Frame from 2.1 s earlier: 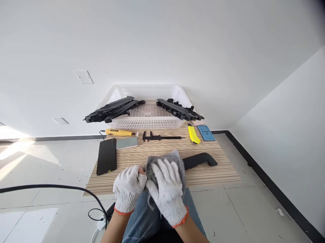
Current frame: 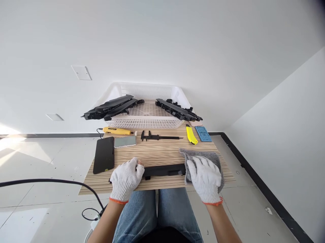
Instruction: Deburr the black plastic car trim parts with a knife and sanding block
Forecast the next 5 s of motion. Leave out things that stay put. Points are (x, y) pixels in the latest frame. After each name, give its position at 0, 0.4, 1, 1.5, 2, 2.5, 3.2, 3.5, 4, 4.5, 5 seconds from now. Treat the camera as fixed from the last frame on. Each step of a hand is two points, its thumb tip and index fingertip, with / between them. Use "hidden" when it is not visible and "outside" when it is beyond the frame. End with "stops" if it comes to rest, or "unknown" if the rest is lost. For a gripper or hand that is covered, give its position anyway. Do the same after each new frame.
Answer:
grey wiping cloth: (202, 167) (179, 168) (178, 165) (178, 166) (178, 166) (178, 165) (182, 167) (186, 170) (186, 169) (177, 169) (178, 170)
left hand: (138, 161)/(135, 170) (137, 161)/(135, 170) (136, 161)/(134, 170) (115, 162)/(114, 158) (112, 161)/(97, 155) (107, 164)/(102, 153) (132, 171)/(134, 176) (136, 171)/(134, 181) (135, 168)/(134, 180) (149, 168)/(147, 174) (150, 167)/(145, 174)
right hand: (187, 160)/(189, 158) (162, 160)/(164, 166) (159, 153)/(165, 160) (160, 154)/(166, 160) (160, 155)/(166, 161) (162, 154)/(165, 162) (169, 152)/(170, 164) (173, 152)/(175, 167) (172, 152)/(175, 166) (160, 161)/(160, 166) (161, 167)/(160, 168)

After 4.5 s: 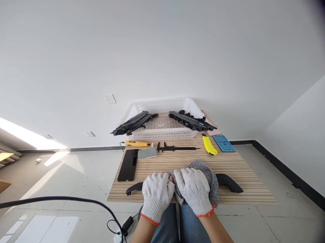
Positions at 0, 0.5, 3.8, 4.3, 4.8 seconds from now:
long black plastic trim part: (183, 182) (182, 183) (181, 183) (180, 182) (174, 184)
left hand: (168, 178)/(167, 185) (168, 177)/(165, 185) (175, 182)/(172, 177) (172, 184)/(171, 180) (168, 183)/(164, 183)
right hand: (178, 172)/(179, 177) (179, 178)/(179, 179) (186, 172)/(186, 177) (184, 187)/(179, 176) (184, 191)/(180, 176)

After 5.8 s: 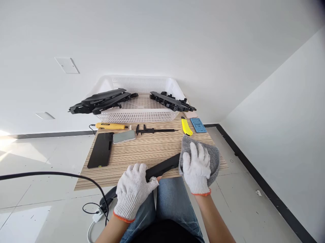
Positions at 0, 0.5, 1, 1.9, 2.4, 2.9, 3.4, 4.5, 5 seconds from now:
long black plastic trim part: (155, 171) (154, 173) (156, 162) (157, 157) (159, 159) (159, 159) (162, 163) (165, 158) (194, 141)
grey wiping cloth: (200, 159) (190, 160) (209, 157) (172, 155) (201, 156) (220, 162) (182, 161) (177, 162) (175, 158)
left hand: (154, 174)/(144, 175) (151, 175)/(143, 175) (151, 165)/(142, 165) (154, 155)/(149, 160) (151, 156)/(149, 160) (151, 157)/(149, 161) (155, 159)/(153, 162) (129, 168)/(113, 152) (164, 177)/(156, 160)
right hand: (187, 153)/(192, 144) (175, 154)/(174, 151) (201, 151)/(199, 144) (157, 158)/(152, 152) (185, 147)/(185, 142) (215, 155)/(215, 149) (167, 157)/(164, 151) (159, 156)/(157, 148) (191, 155)/(180, 140)

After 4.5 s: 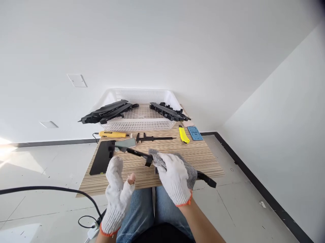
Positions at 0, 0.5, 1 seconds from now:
long black plastic trim part: (164, 164) (190, 147) (194, 167)
grey wiping cloth: (175, 168) (172, 163) (174, 183)
left hand: (130, 172)/(116, 158) (163, 182)/(155, 166) (173, 221)/(173, 203)
right hand: (159, 162)/(157, 155) (186, 160)/(177, 147) (182, 163)/(185, 160)

